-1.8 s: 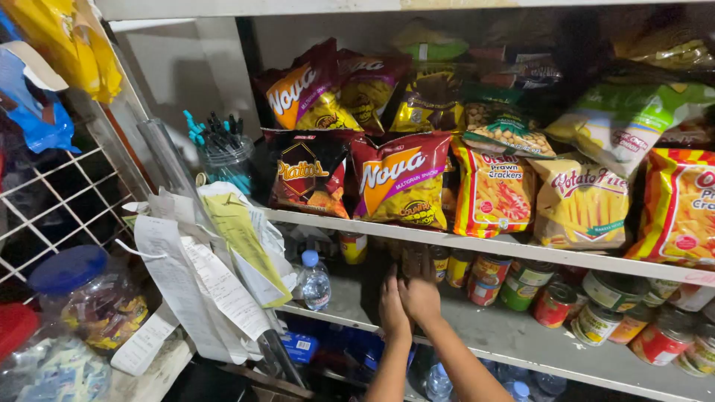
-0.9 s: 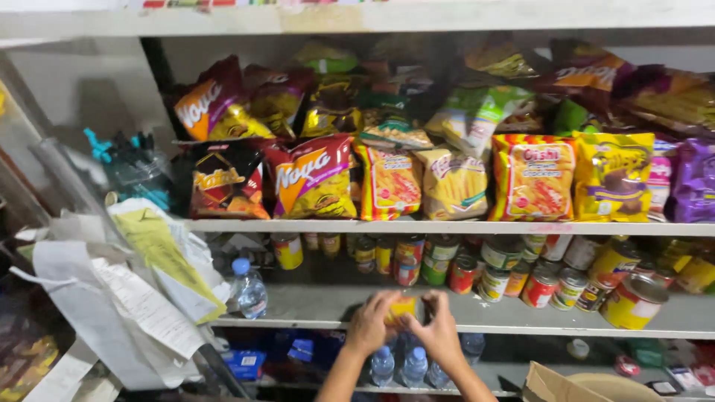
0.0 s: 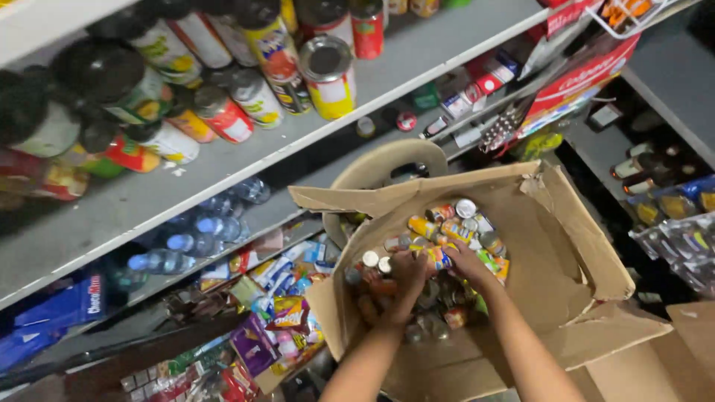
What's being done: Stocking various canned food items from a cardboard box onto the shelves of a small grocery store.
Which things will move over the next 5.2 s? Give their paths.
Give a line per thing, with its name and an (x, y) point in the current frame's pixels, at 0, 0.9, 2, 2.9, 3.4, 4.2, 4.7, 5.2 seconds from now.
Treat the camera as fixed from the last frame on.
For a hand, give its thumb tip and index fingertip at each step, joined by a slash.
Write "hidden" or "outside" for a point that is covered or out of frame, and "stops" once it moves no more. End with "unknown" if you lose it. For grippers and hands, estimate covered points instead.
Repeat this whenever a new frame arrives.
small yellow can with blue logo: (437, 257) (435, 287) hidden hidden hidden hidden hidden hidden
yellow and red Alaska milk can: outside outside outside outside outside (255, 254) (442, 261) (411, 264)
left hand: (423, 252)/(417, 253) (429, 282)/(428, 276) (153, 327)/(138, 314) outside outside (212, 275)/(205, 238) (432, 255)/(415, 243) (404, 259)/(398, 255)
right hand: (445, 246)/(445, 240) (427, 274)/(426, 270) (161, 323)/(146, 311) outside outside (283, 252)/(291, 225) (457, 251)/(453, 247) (421, 267)/(414, 271)

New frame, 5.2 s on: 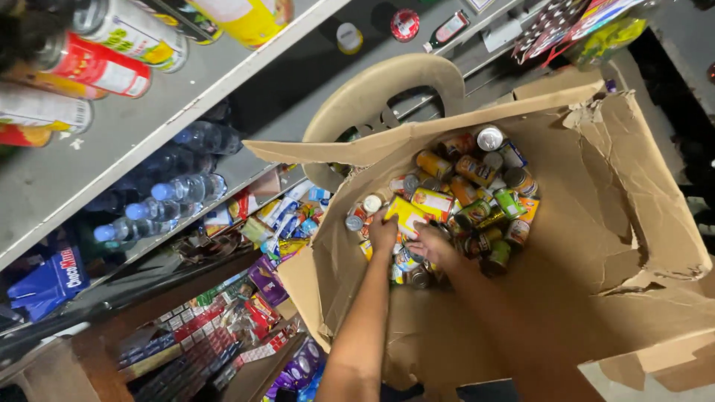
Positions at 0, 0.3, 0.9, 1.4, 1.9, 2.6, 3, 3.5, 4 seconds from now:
short red, yellow and blue can: outside outside outside outside outside (19, 192) (120, 235) (420, 221) (400, 250)
left hand: (396, 214)/(391, 209) (412, 218)/(413, 208) (356, 239)/(355, 219) (165, 286)/(154, 263) outside (21, 230)/outside (60, 294)/(57, 227) (397, 212)/(397, 199) (394, 251)/(395, 245)
right hand: (415, 222)/(409, 226) (410, 226)/(405, 222) (367, 231)/(361, 218) (166, 289)/(144, 274) outside outside (89, 281)/(73, 210) (412, 227)/(422, 205) (402, 249)/(404, 241)

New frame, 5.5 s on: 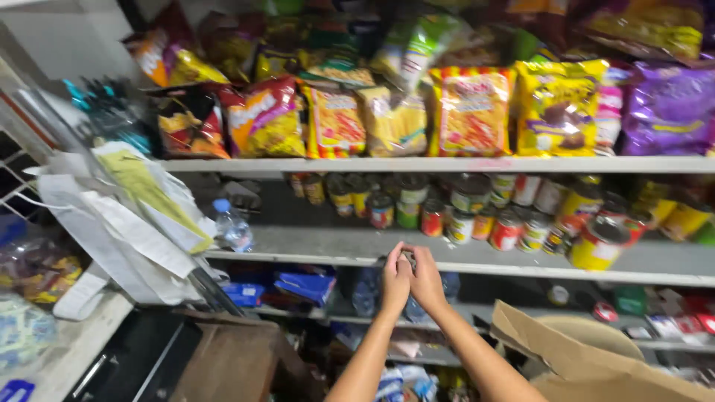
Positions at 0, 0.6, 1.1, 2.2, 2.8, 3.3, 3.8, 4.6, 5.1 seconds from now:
short red labelled can: (381, 210) (371, 207) (375, 220) (634, 383) outside hidden hidden hidden hidden
left hand: (403, 259)/(402, 244) (365, 228)/(362, 211) (364, 228)/(364, 212) (631, 381)/(613, 347) outside outside (558, 358)/(558, 344) (367, 233)/(368, 220) (348, 231)/(346, 212)
right hand: (402, 263)/(405, 249) (368, 230)/(378, 210) (365, 229)/(385, 209) (645, 380)/(653, 374) outside outside (570, 360)/(564, 346) (372, 234)/(374, 220) (347, 219)/(361, 200)

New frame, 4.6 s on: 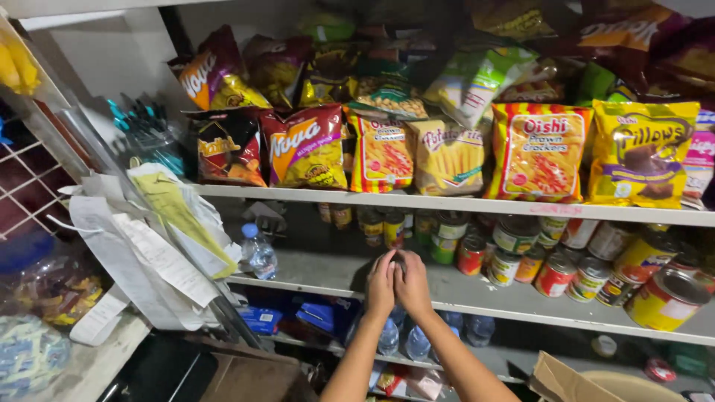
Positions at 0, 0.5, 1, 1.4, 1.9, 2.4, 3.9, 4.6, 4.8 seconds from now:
slim yellow can: (393, 229) (391, 232) (394, 241) (421, 270) (585, 361) outside hidden hidden hidden
left hand: (392, 263)/(394, 250) (371, 260)/(370, 239) (371, 256)/(366, 235) (409, 278)/(402, 246) (617, 353)/(603, 331) outside (532, 391)/(531, 380) (368, 265)/(369, 256) (350, 250)/(348, 235)
right hand: (397, 265)/(400, 250) (370, 247)/(385, 228) (371, 245)/(380, 233) (422, 266)/(441, 257) (647, 358)/(641, 350) outside (542, 393)/(538, 387) (374, 265)/(373, 260) (350, 246)/(353, 238)

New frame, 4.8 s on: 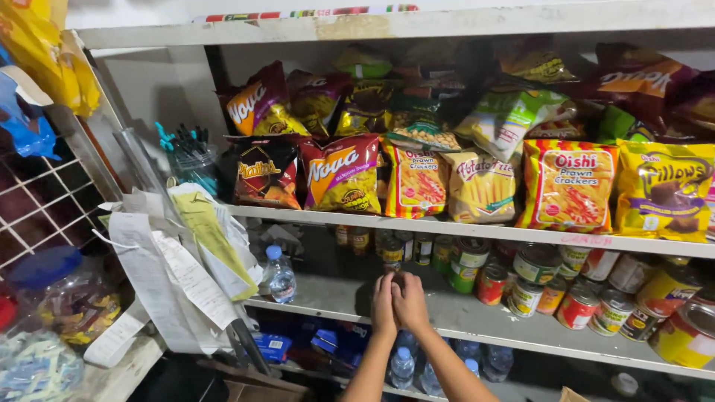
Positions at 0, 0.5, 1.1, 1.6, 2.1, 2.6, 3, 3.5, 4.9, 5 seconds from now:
small yellow can with dark markings: (392, 252) (391, 258) (426, 282) outside outside outside outside hidden hidden hidden
left hand: (394, 287)/(392, 271) (386, 287)/(379, 269) (412, 285)/(402, 267) outside/(619, 387) outside outside outside outside (379, 286)/(375, 262) (378, 287)/(375, 261)
right hand: (396, 283)/(398, 275) (387, 272)/(398, 250) (431, 284)/(453, 263) outside outside outside outside outside (378, 265)/(380, 250) (378, 262)/(386, 236)

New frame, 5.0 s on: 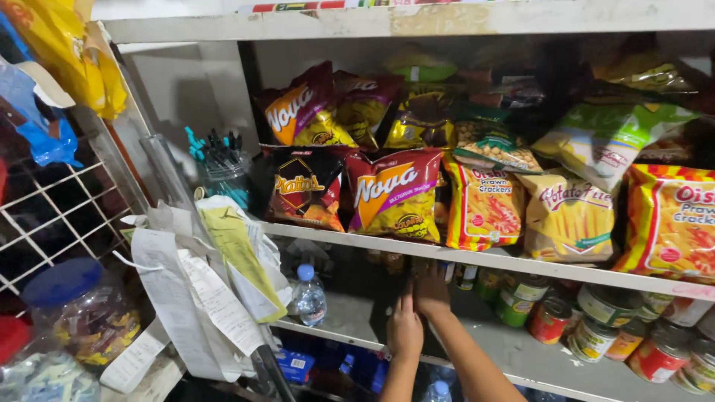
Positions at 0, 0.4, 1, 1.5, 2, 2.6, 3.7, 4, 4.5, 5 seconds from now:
small green can: (421, 268) (417, 270) (529, 341) outside outside outside hidden hidden hidden hidden
left hand: (410, 310)/(409, 282) (410, 306)/(410, 280) (533, 357)/(532, 318) outside outside outside outside (489, 369)/(486, 351) (402, 295)/(396, 276) (390, 297)/(381, 275)
right hand: (410, 281)/(419, 254) (415, 282)/(420, 267) (529, 337)/(551, 327) outside outside outside outside (497, 372)/(492, 354) (404, 278)/(405, 267) (383, 271)/(393, 247)

